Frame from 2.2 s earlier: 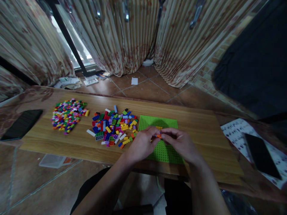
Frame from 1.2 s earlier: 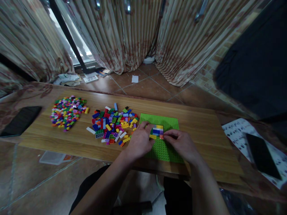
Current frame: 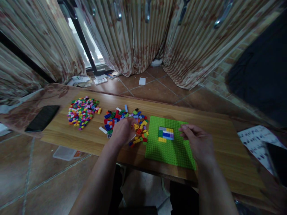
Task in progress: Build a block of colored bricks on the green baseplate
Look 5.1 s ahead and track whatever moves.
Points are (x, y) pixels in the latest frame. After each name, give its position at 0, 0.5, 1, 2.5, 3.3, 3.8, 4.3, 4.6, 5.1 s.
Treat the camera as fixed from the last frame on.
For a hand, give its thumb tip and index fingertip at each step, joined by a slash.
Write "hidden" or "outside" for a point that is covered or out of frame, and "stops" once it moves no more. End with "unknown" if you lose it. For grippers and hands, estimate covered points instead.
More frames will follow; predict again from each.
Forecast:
blue rectangular brick: hidden hidden hidden hidden hidden (138, 122) (174, 136) stops
left hand: (132, 127)/(137, 124) (121, 110)/(123, 106) (85, 107)/(85, 105) (69, 110)/(69, 109) (72, 108)/(69, 106) (100, 103)/(100, 100) (161, 135)/(163, 129) (161, 136)/(162, 128) (161, 135)/(161, 128)
right hand: (182, 125)/(181, 128) (158, 137)/(156, 136) (143, 139)/(142, 135) (122, 117)/(121, 119) (105, 126)/(107, 127) (146, 131)/(149, 133) (172, 143)/(170, 143) (173, 141)/(170, 139) (172, 141)/(169, 137)

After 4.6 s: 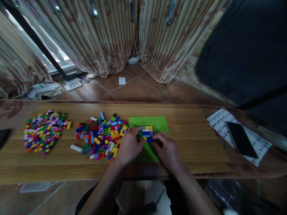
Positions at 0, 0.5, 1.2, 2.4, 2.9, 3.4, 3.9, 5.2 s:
left hand: (143, 139)/(143, 131) (143, 138)/(142, 130) (144, 136)/(141, 130) (145, 137)/(140, 130) (145, 135)/(140, 129) (141, 131)/(140, 126) (133, 124)/(136, 121) (115, 117)/(114, 114)
right hand: (154, 142)/(151, 141) (153, 142)/(150, 139) (154, 141)/(150, 138) (152, 138)/(153, 139) (151, 138)/(153, 136) (166, 127)/(165, 130) (150, 142)/(150, 124) (151, 142)/(144, 131)

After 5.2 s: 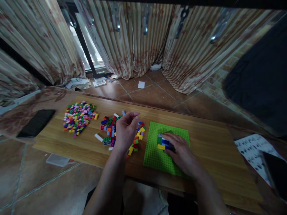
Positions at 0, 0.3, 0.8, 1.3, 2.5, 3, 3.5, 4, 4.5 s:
left hand: (140, 116)/(140, 114) (127, 113)/(126, 111) (145, 120)/(145, 119) (160, 129)/(163, 127) (161, 132)/(165, 130) (101, 111)/(100, 109) (102, 113)/(103, 110) (91, 113)/(91, 109) (91, 113)/(90, 110)
right hand: (166, 149)/(161, 136) (165, 148)/(162, 135) (150, 141)/(145, 142) (153, 144)/(149, 142) (152, 143)/(148, 143) (135, 154)/(134, 149) (126, 156)/(126, 154) (129, 149)/(127, 149) (121, 146)/(122, 143)

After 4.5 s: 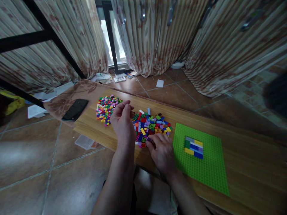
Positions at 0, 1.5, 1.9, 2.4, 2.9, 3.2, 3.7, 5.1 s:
blue rectangular brick: hidden (144, 135) (143, 135) (144, 135) (177, 123) (184, 127) (209, 130) (194, 138)
left hand: (130, 106)/(130, 102) (128, 106)/(127, 102) (129, 105)/(128, 103) (128, 105)/(128, 102) (173, 125)/(175, 124) (182, 128)/(185, 127) (184, 126)/(184, 123) (188, 135)/(191, 136)
right hand: (148, 141)/(148, 138) (144, 138)/(144, 133) (143, 139)/(144, 135) (142, 139)/(143, 134) (174, 131)/(176, 124) (185, 134)/(186, 125) (208, 135)/(204, 130) (199, 137)/(194, 135)

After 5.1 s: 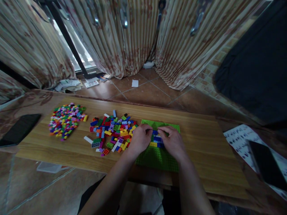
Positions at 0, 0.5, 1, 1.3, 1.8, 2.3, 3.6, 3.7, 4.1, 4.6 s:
right hand: (160, 130)/(156, 130) (158, 130)/(156, 131) (158, 131)/(155, 131) (158, 130)/(155, 132) (157, 131)/(156, 132) (157, 131)/(156, 132) (164, 127)/(159, 129) (167, 126)/(162, 128) (158, 132)/(155, 130) (156, 135)/(153, 132)

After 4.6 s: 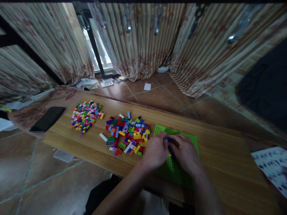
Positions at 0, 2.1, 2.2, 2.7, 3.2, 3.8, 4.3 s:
left hand: (165, 140)/(169, 138) (201, 170)/(200, 170) (199, 168)/(199, 171) (213, 185)/(207, 194) (198, 170)/(201, 178) (194, 169)/(202, 174) (190, 168)/(199, 171)
right hand: (170, 142)/(166, 138) (146, 141)/(145, 139) (142, 141)/(141, 140) (133, 148)/(131, 152) (128, 150)/(127, 153) (131, 148)/(128, 151) (133, 146)/(130, 146)

